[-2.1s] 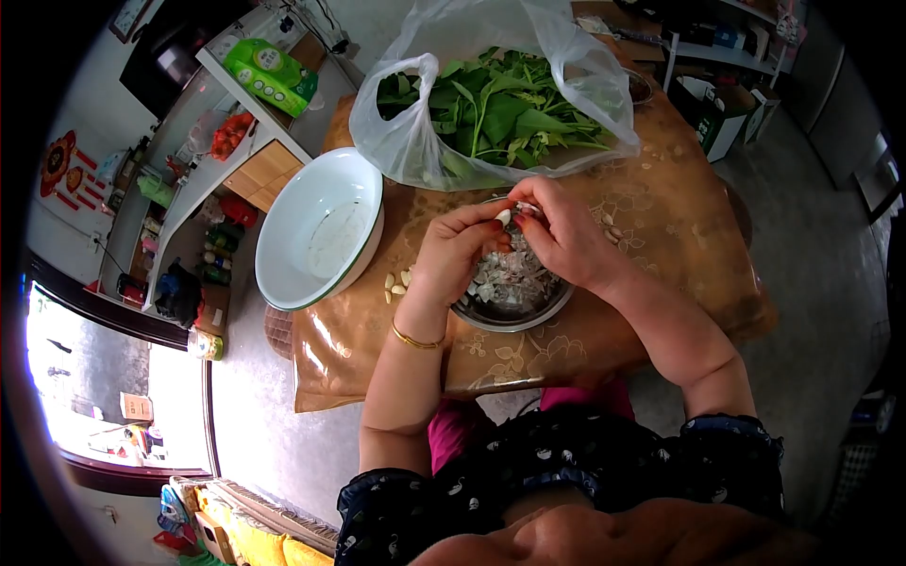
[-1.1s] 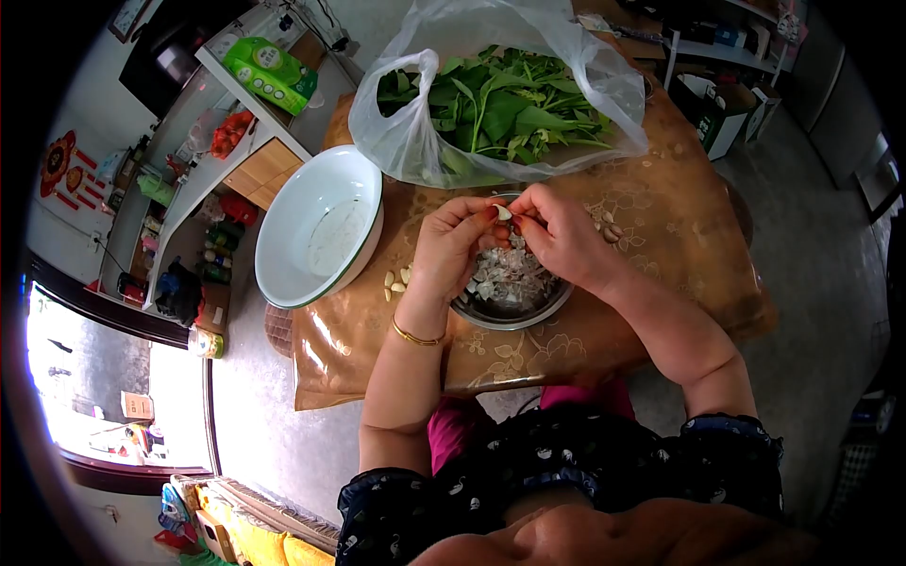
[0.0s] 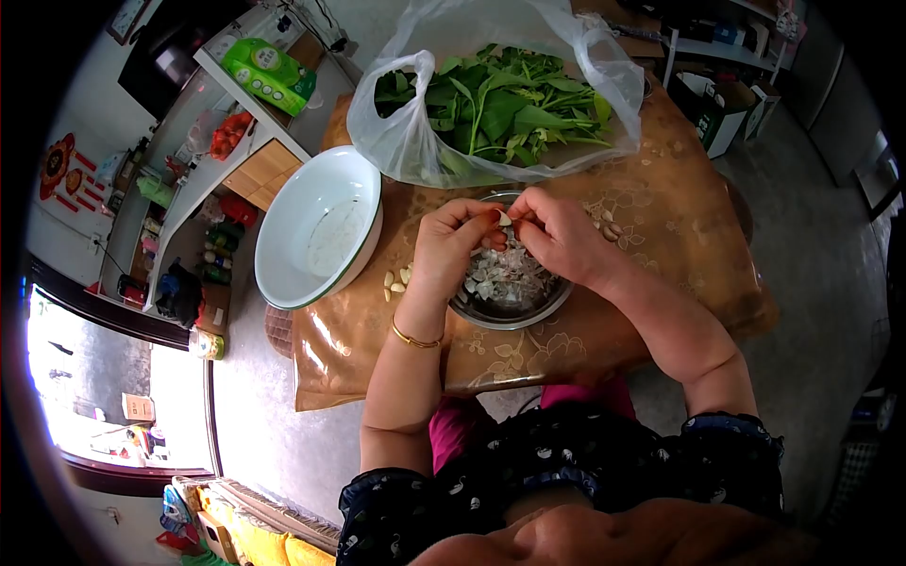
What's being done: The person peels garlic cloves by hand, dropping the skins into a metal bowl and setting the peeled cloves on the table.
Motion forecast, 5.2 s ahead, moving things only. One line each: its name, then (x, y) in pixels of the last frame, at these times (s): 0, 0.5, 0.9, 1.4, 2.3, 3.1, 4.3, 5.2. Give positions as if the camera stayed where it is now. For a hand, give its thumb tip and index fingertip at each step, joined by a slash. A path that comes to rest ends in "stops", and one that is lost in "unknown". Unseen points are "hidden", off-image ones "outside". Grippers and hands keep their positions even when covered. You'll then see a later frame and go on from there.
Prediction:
left hand: (490, 216)/(498, 210) (494, 220)/(502, 214) (487, 215)/(500, 206) (494, 217)/(504, 200) (492, 223)/(500, 194) (494, 220)/(492, 181) (500, 224)/(498, 198) (503, 231)/(505, 210)
right hand: (518, 225)/(516, 217) (523, 224)/(522, 219) (521, 221)/(518, 217) (522, 217)/(526, 214) (523, 207)/(526, 208) (525, 205)/(525, 206) (515, 216)/(515, 210) (519, 218)/(520, 214)

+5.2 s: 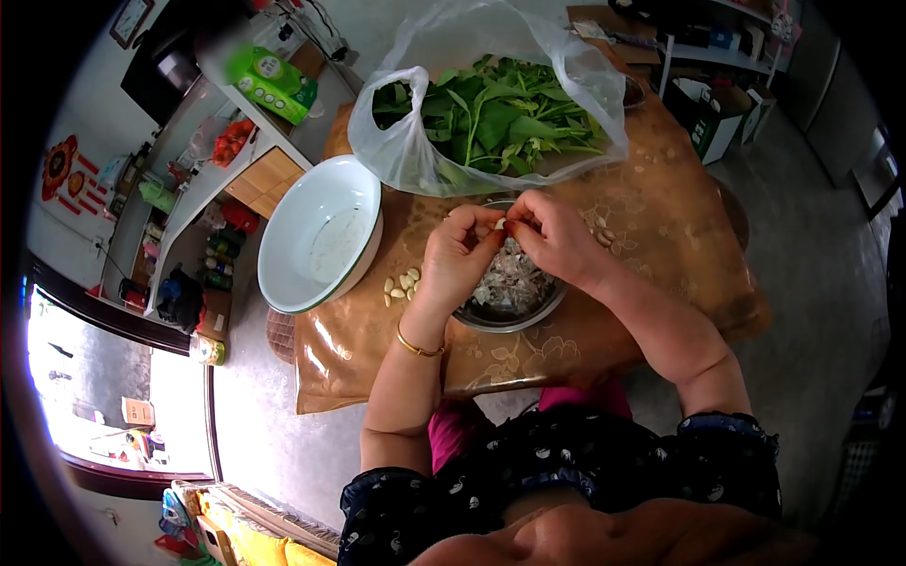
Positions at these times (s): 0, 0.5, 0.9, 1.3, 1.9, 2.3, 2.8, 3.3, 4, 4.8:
garlic clove: (500, 224) (501, 227) (500, 225) (498, 220) (490, 211) (422, 235) hidden hidden hidden hidden
handful of unpeeled garlic cloves: (602, 233) (602, 233) (602, 233) (602, 233) (602, 233) (602, 233) (602, 233) (602, 233) (603, 237) (626, 235)
left hand: (498, 238)/(500, 218) (500, 241)/(502, 223) (499, 239)/(501, 223) (495, 231)/(498, 215) (480, 218)/(491, 202) (418, 243)/(422, 227) (390, 287)/(390, 271) (508, 243)/(512, 226) (598, 235)/(601, 227) (625, 239)/(631, 233)
right hand: (513, 225)/(515, 221) (512, 227)/(513, 223) (517, 228)/(512, 224) (519, 221)/(513, 221) (520, 218)/(515, 220) (513, 252)/(510, 244) (510, 263)/(506, 258) (495, 290)/(494, 264) (496, 295)/(481, 282) (494, 293)/(472, 278)

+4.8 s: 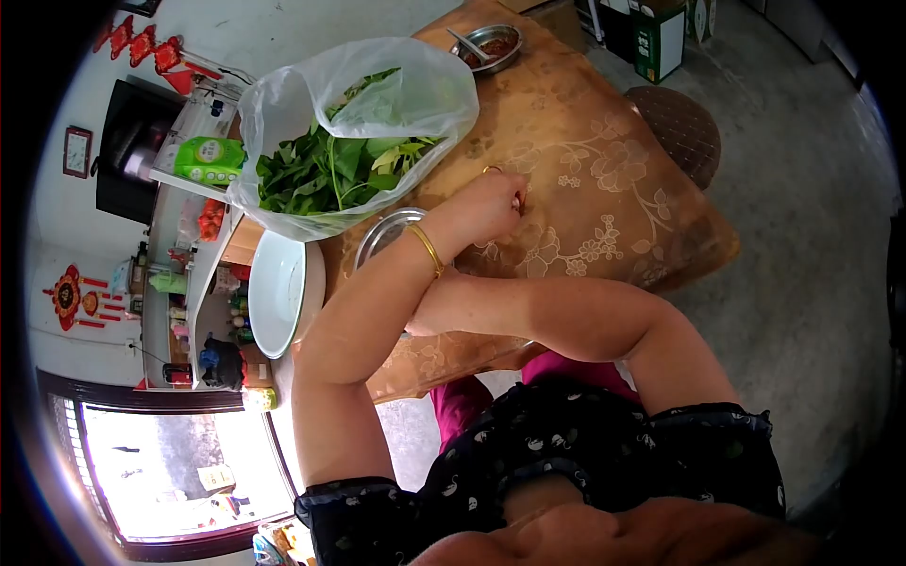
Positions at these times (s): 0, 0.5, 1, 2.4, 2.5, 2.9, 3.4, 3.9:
handful of unpeeled garlic cloves: (515, 202) (485, 206) (393, 208) (368, 263) (367, 260) (350, 265) (335, 271) (336, 288)
garlic clove: hidden (516, 195) (516, 195) (516, 195) (516, 195) (516, 195) (514, 197) (485, 207)
left hand: (510, 209)/(518, 200) (490, 198)/(494, 191) (378, 194)/(381, 176) (349, 248)/(357, 238) (347, 246)/(354, 240) (333, 247)/(338, 230) (312, 252)/(316, 234) (321, 258)/(329, 252)
right hand: (388, 306)/(371, 297) (394, 307)/(390, 300) (399, 272)/(397, 267) (356, 270)/(328, 250) (351, 272)/(329, 250) (422, 227)/(393, 208) (516, 206)/(490, 191) (476, 213)/(455, 191)

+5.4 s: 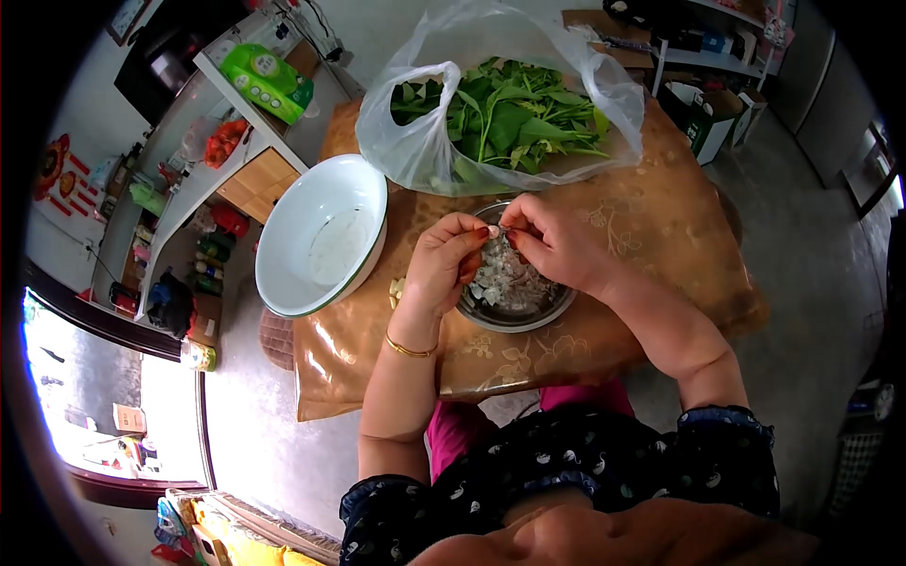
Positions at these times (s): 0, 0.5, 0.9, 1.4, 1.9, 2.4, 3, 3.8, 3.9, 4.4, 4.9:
garlic clove: (494, 231) (500, 237) (501, 238) (500, 237) (499, 238) (503, 244) (501, 243) (501, 249) (501, 247) (502, 250) (507, 252)
left hand: (482, 232)/(482, 233) (488, 236)/(489, 237) (490, 239)/(489, 238) (487, 237)/(485, 238) (491, 240)/(495, 243) (492, 243)/(498, 249) (491, 242)/(494, 249) (491, 248)/(495, 253) (489, 246)/(494, 250) (492, 248)/(494, 254) (496, 250)/(501, 257)
right hand: (513, 231)/(511, 229) (514, 236)/(510, 231) (515, 240)/(511, 236) (516, 241)/(511, 236) (514, 242)/(512, 236) (517, 252)/(516, 246) (518, 254)/(510, 251) (515, 256)/(512, 255) stops

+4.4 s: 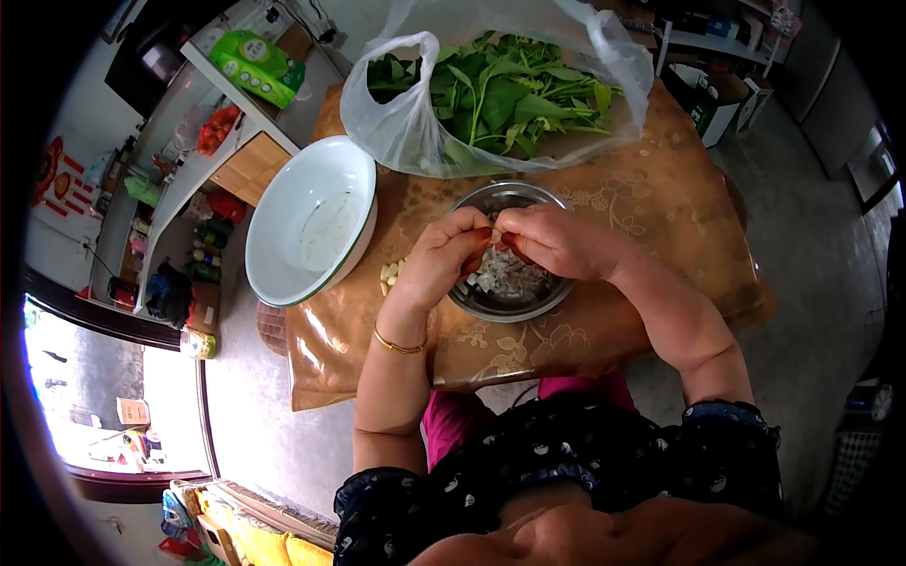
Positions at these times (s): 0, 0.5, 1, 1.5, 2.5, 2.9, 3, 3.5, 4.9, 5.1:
garlic clove: (495, 235) (501, 238) (493, 226) (495, 230) (498, 233) (492, 224) (489, 223) (493, 225) (497, 212) (494, 210)
left hand: (484, 233)/(487, 240) (489, 236)/(494, 244) (481, 228)/(485, 232) (485, 228)/(490, 237) (489, 230)/(496, 237) (480, 223)/(484, 232) (478, 222)/(480, 233) (483, 224)/(491, 229) (486, 225)/(491, 213) (488, 222)/(489, 210)
right hand: (511, 244)/(506, 240) (514, 245)/(511, 241) (510, 235)/(506, 231) (510, 237)/(509, 235) (508, 236)/(507, 230) (508, 233)/(504, 230) (509, 235)/(505, 231) (507, 229)/(506, 224) (514, 216)/(510, 220) (511, 217)/(512, 222)

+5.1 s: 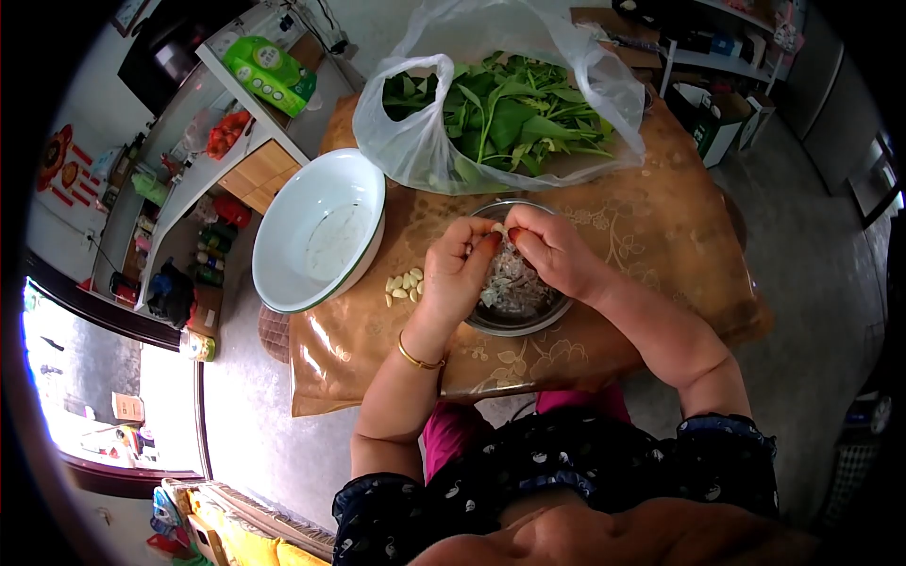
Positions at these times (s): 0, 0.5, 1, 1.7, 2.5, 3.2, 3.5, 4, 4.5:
garlic clove: (498, 228) (481, 221) (486, 224) (497, 229) (499, 233) (498, 240) (496, 244) (500, 247) (496, 241)
left hand: (493, 239)/(494, 227) (472, 226)/(475, 224) (479, 226)/(479, 229) (492, 232)/(491, 238) (491, 238)/(493, 240) (489, 245)/(491, 248) (484, 246)/(488, 245) (490, 253)/(495, 250) (488, 246)/(490, 247)

